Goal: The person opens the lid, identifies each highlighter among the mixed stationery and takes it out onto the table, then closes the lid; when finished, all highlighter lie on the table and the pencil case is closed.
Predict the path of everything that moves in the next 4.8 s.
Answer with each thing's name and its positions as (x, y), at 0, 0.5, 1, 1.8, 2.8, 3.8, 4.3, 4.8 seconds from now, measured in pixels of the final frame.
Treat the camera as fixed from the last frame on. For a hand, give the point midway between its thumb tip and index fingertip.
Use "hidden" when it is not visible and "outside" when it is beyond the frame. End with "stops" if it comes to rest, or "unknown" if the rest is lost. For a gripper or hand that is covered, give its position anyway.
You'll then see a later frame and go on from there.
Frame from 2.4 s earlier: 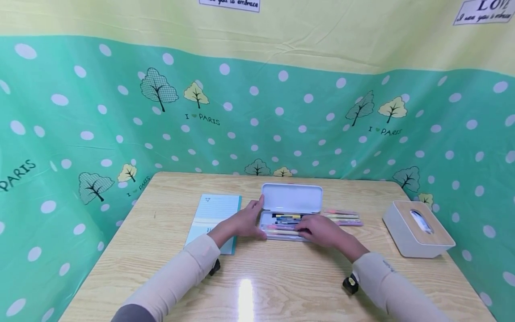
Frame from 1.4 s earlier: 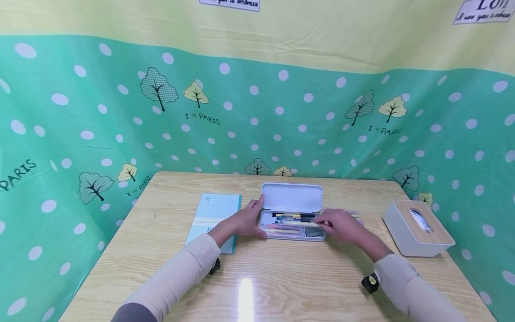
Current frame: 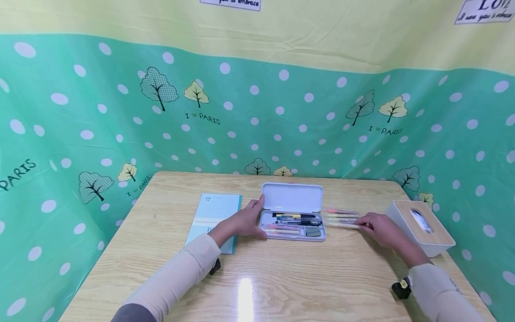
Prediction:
right hand: (356, 228) (357, 229) (359, 230) (339, 224) (302, 234) (293, 238) stops

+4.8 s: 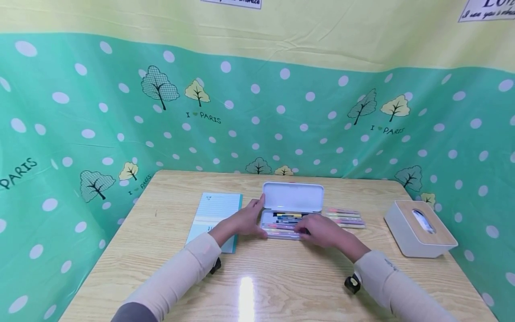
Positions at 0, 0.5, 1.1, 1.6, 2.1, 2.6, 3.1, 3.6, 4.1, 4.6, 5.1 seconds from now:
pink highlighter: (282, 228) (287, 229) (314, 223) (339, 224) (344, 227) (346, 228) (345, 229) (349, 230) stops
right hand: (294, 237) (300, 233) (326, 228) (348, 228) (357, 231) (358, 232) (357, 232) (352, 227) (339, 225) (317, 226) (298, 232)

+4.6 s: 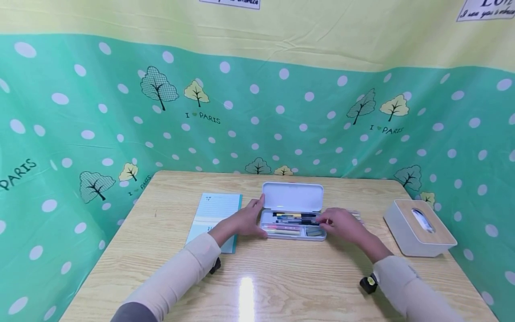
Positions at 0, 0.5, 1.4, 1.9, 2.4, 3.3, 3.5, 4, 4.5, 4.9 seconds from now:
pale yellow highlighter: (283, 232) (283, 232) (282, 232) (282, 232) (285, 229) (312, 223) (320, 223) (341, 226) (346, 231) (347, 233)
right hand: (316, 226) (297, 231) (291, 235) (292, 234) (301, 232) (327, 227) (334, 228) (354, 231) (360, 237) (362, 237)

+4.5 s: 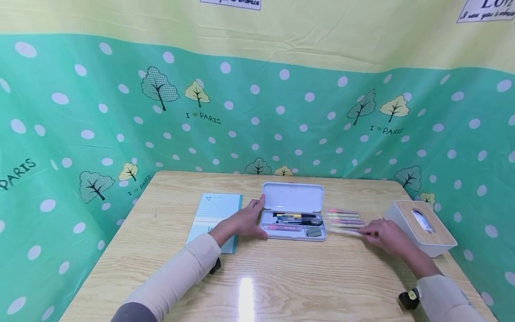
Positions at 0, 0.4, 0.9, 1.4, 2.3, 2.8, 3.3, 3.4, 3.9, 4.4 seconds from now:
right hand: (360, 237) (362, 238) (363, 236) (362, 235) (342, 228) (323, 227) (303, 230) (300, 231) (294, 233) (292, 234)

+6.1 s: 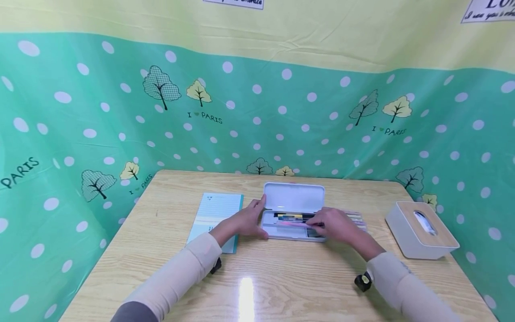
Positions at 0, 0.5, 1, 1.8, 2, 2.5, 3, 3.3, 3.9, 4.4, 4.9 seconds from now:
pink highlighter: (295, 224) (316, 222) (339, 224) (349, 237) stops
right hand: (307, 230) (328, 227) (351, 230) (363, 243) (363, 243) (363, 242) (363, 238) (357, 227) (336, 202) (321, 191) (321, 191)

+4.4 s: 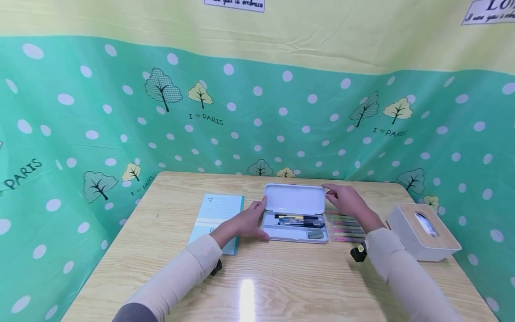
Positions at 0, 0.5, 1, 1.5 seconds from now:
right hand: (322, 192) (322, 193) (325, 197) (328, 206)

